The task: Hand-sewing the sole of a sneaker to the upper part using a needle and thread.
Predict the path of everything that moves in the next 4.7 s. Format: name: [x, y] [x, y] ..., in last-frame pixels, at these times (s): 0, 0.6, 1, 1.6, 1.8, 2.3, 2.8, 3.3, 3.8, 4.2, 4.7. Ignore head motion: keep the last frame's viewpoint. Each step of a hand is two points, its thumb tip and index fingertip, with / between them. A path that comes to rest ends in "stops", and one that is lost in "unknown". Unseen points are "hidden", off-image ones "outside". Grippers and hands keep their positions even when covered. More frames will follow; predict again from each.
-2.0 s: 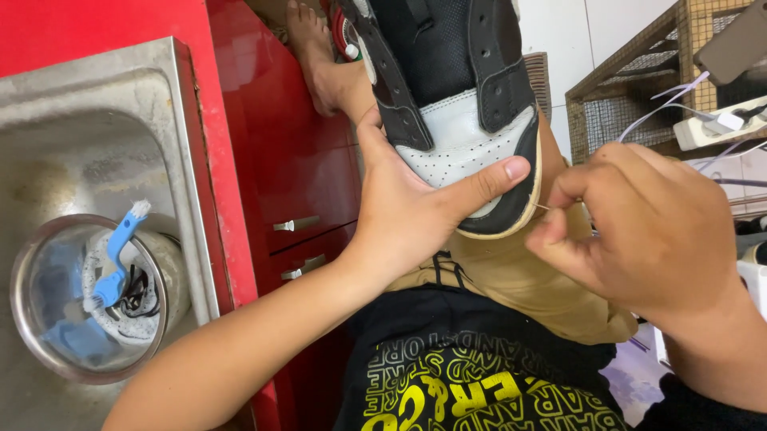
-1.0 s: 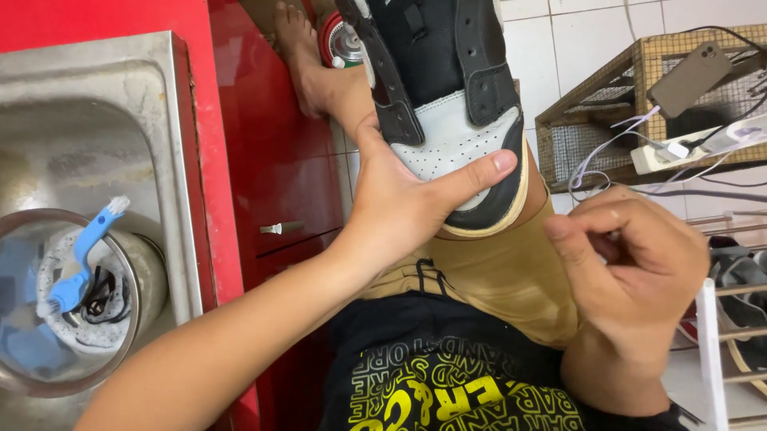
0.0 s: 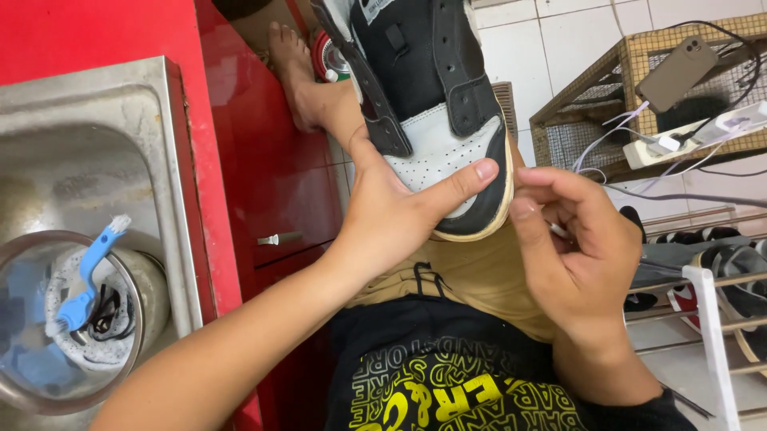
black and white sneaker: [419, 93] [432, 86] [445, 89] [450, 96] [452, 100] [448, 106] [454, 104] [456, 105] [453, 102] [447, 95] [429, 92]
thin metal hooked needle tool: [554, 227] [570, 218] [555, 225] [547, 226] [540, 225] [520, 218] [514, 207] [536, 212] [539, 236] [554, 224] [565, 222]
left hand: [482, 168]/[393, 123] [490, 178]/[396, 109] [487, 186]/[399, 94] [491, 190]/[398, 97] [493, 195]/[390, 102] [492, 192]/[381, 99] [492, 195]/[388, 96] [496, 198]/[389, 103] [477, 172]/[396, 103] [467, 158]/[436, 120] [476, 149]/[468, 128]
right hand: [518, 199]/[527, 177] [529, 189]/[549, 162] [510, 203]/[516, 187] [514, 207]/[513, 206] [513, 206]/[508, 209] [506, 206]/[508, 212] [502, 217]/[512, 216] [520, 204]/[528, 225] [464, 255]/[512, 183] [491, 234]/[519, 171] [527, 214]/[542, 159]

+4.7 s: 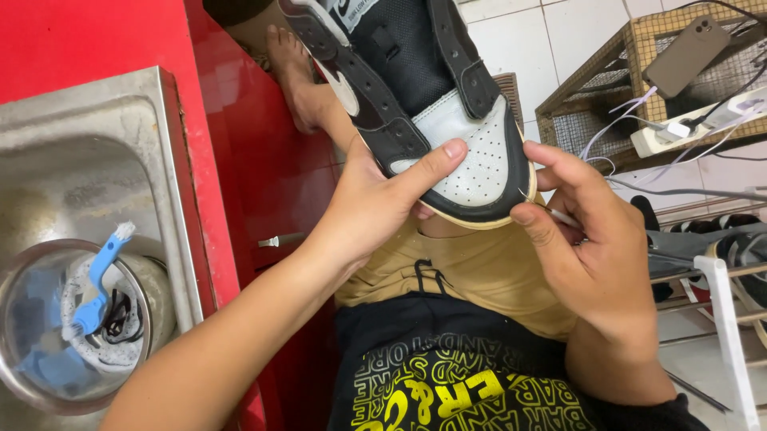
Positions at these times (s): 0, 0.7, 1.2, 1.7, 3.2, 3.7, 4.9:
black and white sneaker: [415, 89] [407, 93] [411, 87] [410, 85] [471, 192] [449, 221] [445, 221]
thin metal hooked needle tool: [558, 215] [568, 206] [570, 203] [569, 200] [578, 209] [561, 220] [549, 222]
left hand: [460, 145]/[456, 123] [487, 175]/[471, 122] [490, 204]/[425, 135] [484, 202]/[418, 136] [517, 264]/[456, 248] [494, 239]/[446, 133] [496, 225]/[456, 131]
right hand: [520, 208]/[534, 152] [502, 209]/[559, 136] [507, 206]/[561, 132] [505, 203]/[559, 130] [535, 201]/[552, 145] [511, 212]/[518, 169] [503, 214]/[512, 169]

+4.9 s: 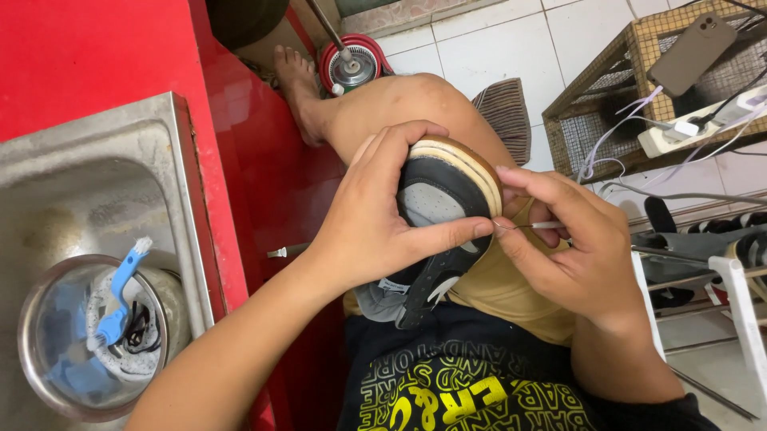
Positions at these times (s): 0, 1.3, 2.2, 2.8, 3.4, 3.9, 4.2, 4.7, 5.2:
black and white sneaker: [437, 227] [435, 228] [436, 228] [437, 227] [455, 250] [455, 253] [452, 244] stops
thin metal hooked needle tool: [542, 225] [539, 224] [539, 223] [549, 219] [543, 207] [521, 231] [507, 233] [510, 234] [558, 231]
left hand: [487, 229]/[445, 141] [486, 229]/[444, 140] [485, 229]/[444, 138] [473, 214]/[441, 140] [506, 275]/[447, 204] [507, 270]/[445, 209] [504, 263]/[447, 200] stops
right hand: [497, 218]/[503, 175] [496, 221]/[501, 174] [496, 219]/[500, 175] [511, 211]/[515, 171] [562, 205]/[548, 208] [543, 226]/[531, 222] [536, 235]/[525, 219] [530, 234]/[517, 220] [526, 234]/[514, 229]

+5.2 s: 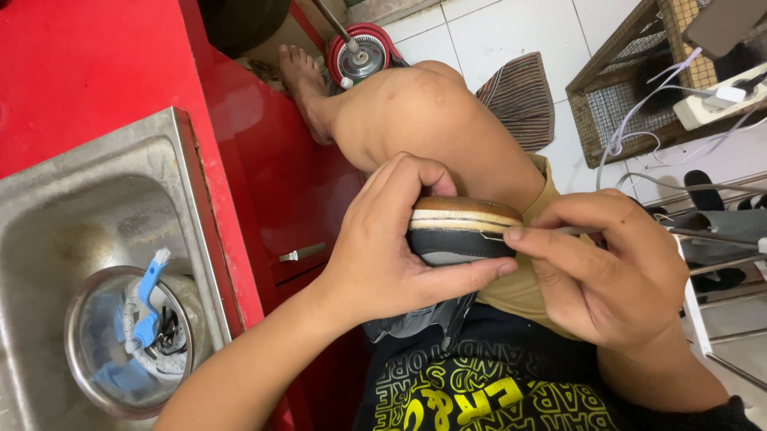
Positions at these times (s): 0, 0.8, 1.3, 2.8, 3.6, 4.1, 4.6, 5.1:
thin metal hooked needle tool: [563, 231] [555, 229] [583, 218] [565, 239] [564, 241] [559, 240] [560, 236] [574, 241]
right hand: [529, 235]/[515, 231] [538, 223]/[506, 231] [582, 208]/[531, 212] [532, 235]/[515, 238] [532, 236]/[516, 240] [552, 227]/[507, 236] [563, 225]/[509, 233] [548, 232]/[527, 241]

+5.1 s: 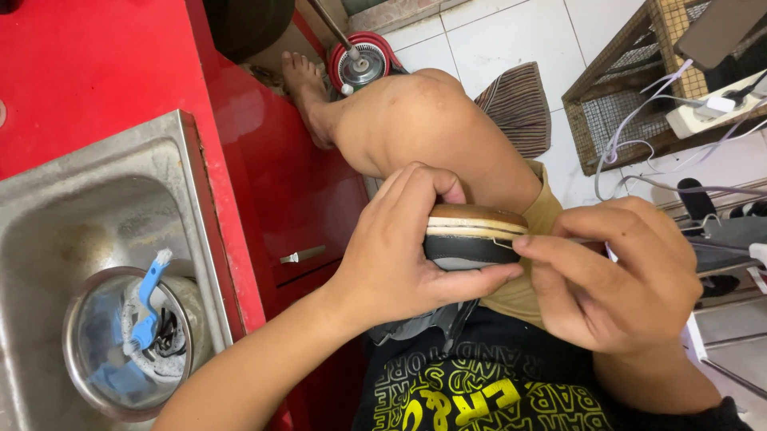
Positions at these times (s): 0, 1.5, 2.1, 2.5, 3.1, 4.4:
thin metal hooked needle tool: [568, 241] [568, 231] [502, 246] [500, 244] [552, 241] [495, 247]
right hand: [543, 232]/[523, 241] [553, 225]/[518, 226] [533, 241]/[518, 239] [529, 242]/[512, 239] [531, 235]/[501, 242] [533, 237]/[505, 241]

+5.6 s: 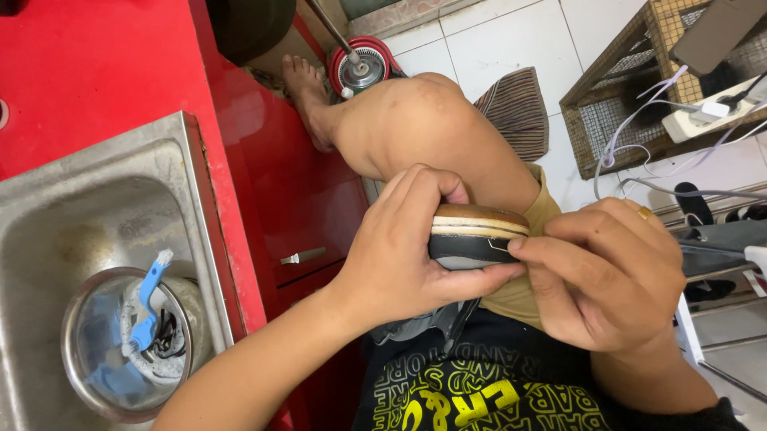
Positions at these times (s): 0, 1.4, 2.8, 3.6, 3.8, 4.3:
thin metal hooked needle tool: [501, 248] [555, 235] [500, 246] stops
right hand: [531, 249]/[517, 241] [542, 233]/[509, 236] [530, 240]/[519, 238] [527, 242]/[518, 238] [525, 239]/[516, 238] [522, 237]/[516, 236]

